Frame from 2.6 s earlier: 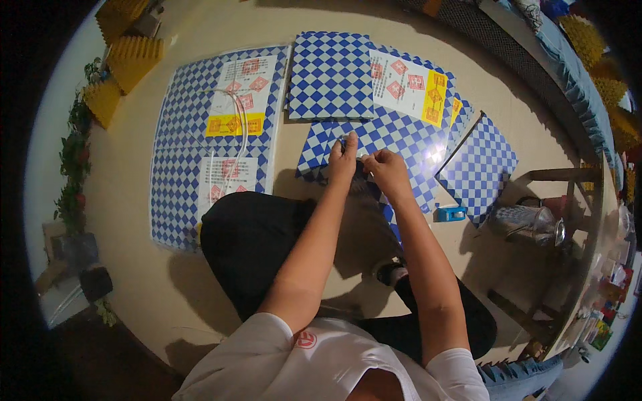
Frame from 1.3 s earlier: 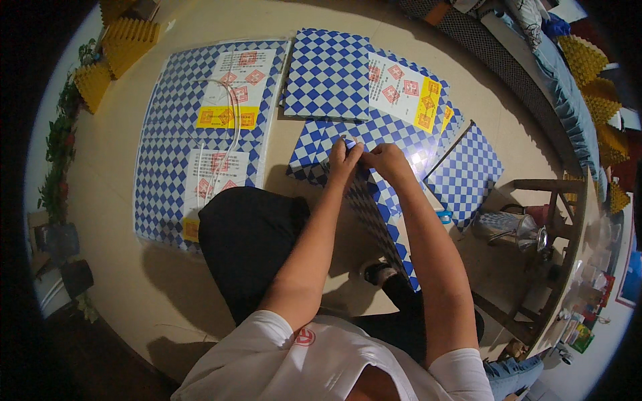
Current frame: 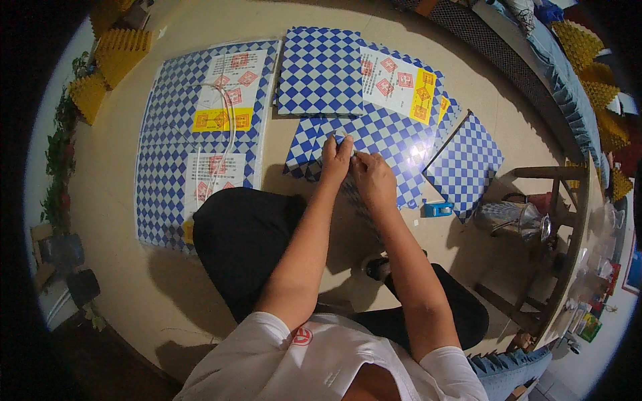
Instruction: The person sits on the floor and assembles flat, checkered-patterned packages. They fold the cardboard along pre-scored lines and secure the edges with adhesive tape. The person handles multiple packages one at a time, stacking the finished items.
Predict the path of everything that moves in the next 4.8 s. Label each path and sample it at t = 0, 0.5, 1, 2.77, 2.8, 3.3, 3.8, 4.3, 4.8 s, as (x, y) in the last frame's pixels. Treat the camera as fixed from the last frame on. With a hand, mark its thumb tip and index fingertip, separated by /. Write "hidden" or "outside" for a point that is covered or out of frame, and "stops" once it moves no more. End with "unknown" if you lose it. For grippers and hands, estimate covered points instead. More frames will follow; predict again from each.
blue checkered flat package: (363, 200) (360, 199) (349, 191) (362, 213) (361, 213) (358, 210) (360, 210) (356, 209) (359, 214)
left hand: (348, 138)/(345, 139) (394, 153)/(387, 132) (406, 227)/(412, 216) (403, 240)/(412, 237) (403, 240)/(412, 236) (402, 246)/(408, 237) (402, 244)/(412, 237) (401, 247)/(407, 240) (394, 225)/(401, 212)
right hand: (355, 162)/(356, 158) (380, 195)/(394, 180) (386, 224)/(392, 208) (414, 237)/(414, 231) (414, 237)/(413, 232) (412, 241)/(415, 238) (410, 247)/(410, 241) (411, 247)/(413, 243) (401, 257)/(414, 248)

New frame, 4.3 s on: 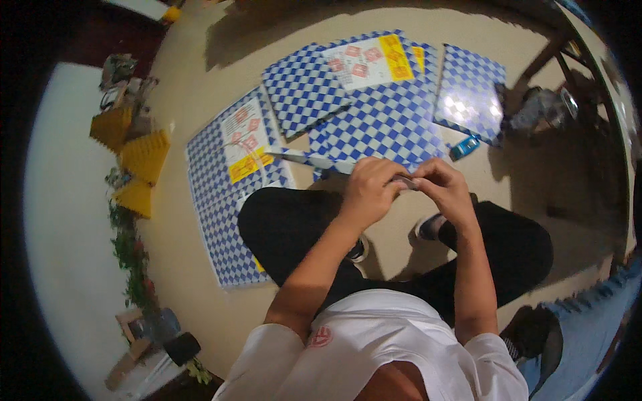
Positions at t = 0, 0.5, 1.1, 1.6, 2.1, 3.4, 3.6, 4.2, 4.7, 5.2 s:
blue checkered flat package: (341, 168) (349, 173) (373, 207) (375, 214) (366, 225) (376, 227) (376, 228) (378, 228) (381, 230) (386, 232)
left hand: (401, 184)/(402, 174) (379, 166)/(372, 150) (325, 165)/(311, 153) (328, 166)/(323, 153) (331, 166)/(327, 160) (341, 168)/(340, 163) (342, 169)/(340, 165) (340, 169)/(339, 168) (341, 166)/(349, 161) (332, 161)/(343, 160)
right hand: (415, 181)/(416, 177) (415, 197)/(423, 183) (435, 258)/(446, 246) (420, 283)/(429, 266) (351, 169)/(342, 157) (348, 169)/(345, 162) (346, 168)/(345, 161) (345, 169)/(344, 158) (357, 177)/(355, 163) (422, 224)/(407, 224)

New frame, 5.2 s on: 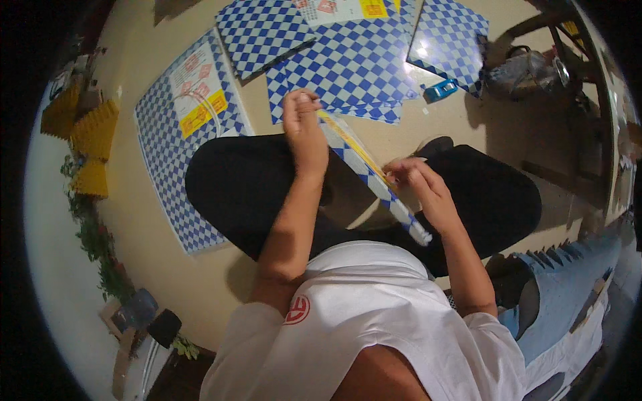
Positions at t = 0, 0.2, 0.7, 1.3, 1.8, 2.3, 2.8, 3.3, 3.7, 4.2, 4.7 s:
blue checkered flat package: (369, 176) (372, 169) (348, 123) (359, 117) (349, 119) (350, 118) (351, 116) (342, 116) (340, 110) (340, 115) (342, 116)
left hand: (303, 95)/(315, 95) (280, 97)/(294, 97) (233, 107)/(246, 98) (345, 96)/(350, 88) (413, 138)/(417, 131) (415, 138)/(416, 130) (417, 134)/(418, 127) (409, 135)/(410, 130) (418, 133)/(417, 125) (412, 143)/(418, 132) (412, 143)/(415, 132)
right hand: (411, 168)/(391, 168) (453, 209)/(428, 196) (429, 141)/(429, 130) (425, 135)/(416, 123) (438, 137)/(434, 109) (429, 137)/(425, 130) (430, 135)/(424, 130) (425, 140)/(421, 137) (428, 131)/(428, 137) (424, 131)/(422, 136) (425, 115)/(419, 114)

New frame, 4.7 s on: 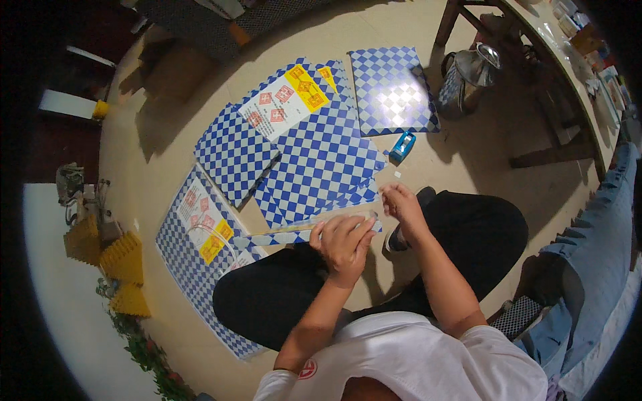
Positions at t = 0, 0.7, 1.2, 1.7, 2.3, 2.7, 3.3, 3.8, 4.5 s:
blue checkered flat package: (306, 236) (320, 217) (321, 216) (322, 216) (309, 222) (307, 222) (308, 223) (312, 221) (309, 248)
left hand: (372, 230)/(370, 220) (375, 236)/(372, 228) (374, 236)/(371, 229) (378, 235)/(376, 223) (378, 217)/(372, 207) (378, 218)/(373, 206) (376, 209)/(368, 205) (372, 211)/(366, 205) (258, 230)/(240, 227)
right hand: (385, 189)/(381, 190) (404, 155)/(401, 156) (399, 159)/(396, 160) (391, 165)/(395, 165) (391, 209)/(384, 201) (384, 214)/(370, 190) (383, 210)/(372, 197) (389, 204)/(383, 199) (377, 267)/(380, 255)

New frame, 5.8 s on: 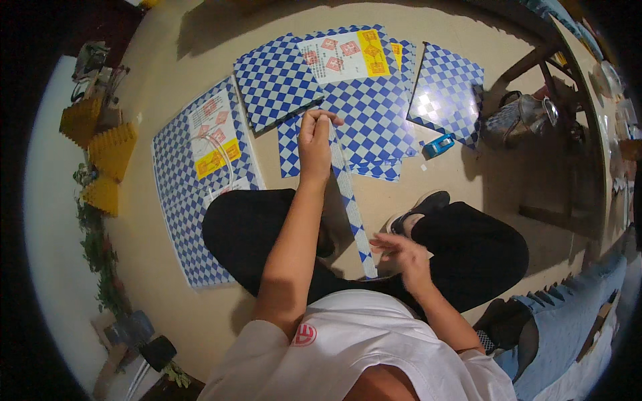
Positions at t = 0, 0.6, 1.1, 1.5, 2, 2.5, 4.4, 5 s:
blue checkered flat package: (348, 200) (361, 186) (373, 172) (375, 173) (376, 169) (372, 167) (373, 171) (364, 137)
left hand: (322, 116)/(331, 117) (324, 125)/(332, 127) (300, 119)/(309, 119) (300, 121)/(310, 120) (304, 120)/(316, 120) (314, 113)/(321, 113) (308, 120)/(320, 115) (256, 91)/(263, 93)
right hand: (386, 254)/(381, 231) (434, 155)/(438, 156) (436, 152)/(427, 154) (430, 156)/(426, 155) (419, 157)/(417, 161) (350, 104)/(352, 108) (364, 123)/(356, 132) (436, 150)/(428, 137)

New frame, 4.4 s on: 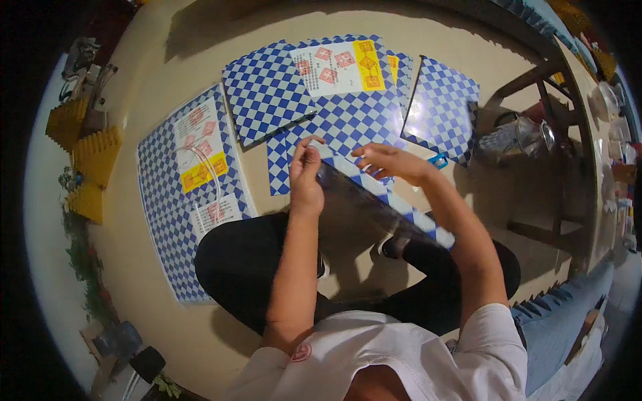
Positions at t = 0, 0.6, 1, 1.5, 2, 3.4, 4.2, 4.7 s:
blue checkered flat package: (373, 204) (365, 165) (371, 189) (377, 185) (371, 157) (334, 197) (362, 192) (368, 194)
left hand: (307, 146)/(319, 140) (250, 109)/(256, 110) (283, 140)/(284, 141) (299, 152)/(282, 140) (290, 148)/(297, 146) (342, 204)/(328, 181) (347, 216)/(340, 185) (360, 216)/(351, 189)
right hand: (364, 149)/(354, 156) (438, 183)/(429, 166) (455, 162)/(433, 166) (466, 199)/(455, 181) (454, 228)/(457, 191) (348, 257)/(357, 230) (425, 171)/(428, 171) (431, 173)/(426, 172)

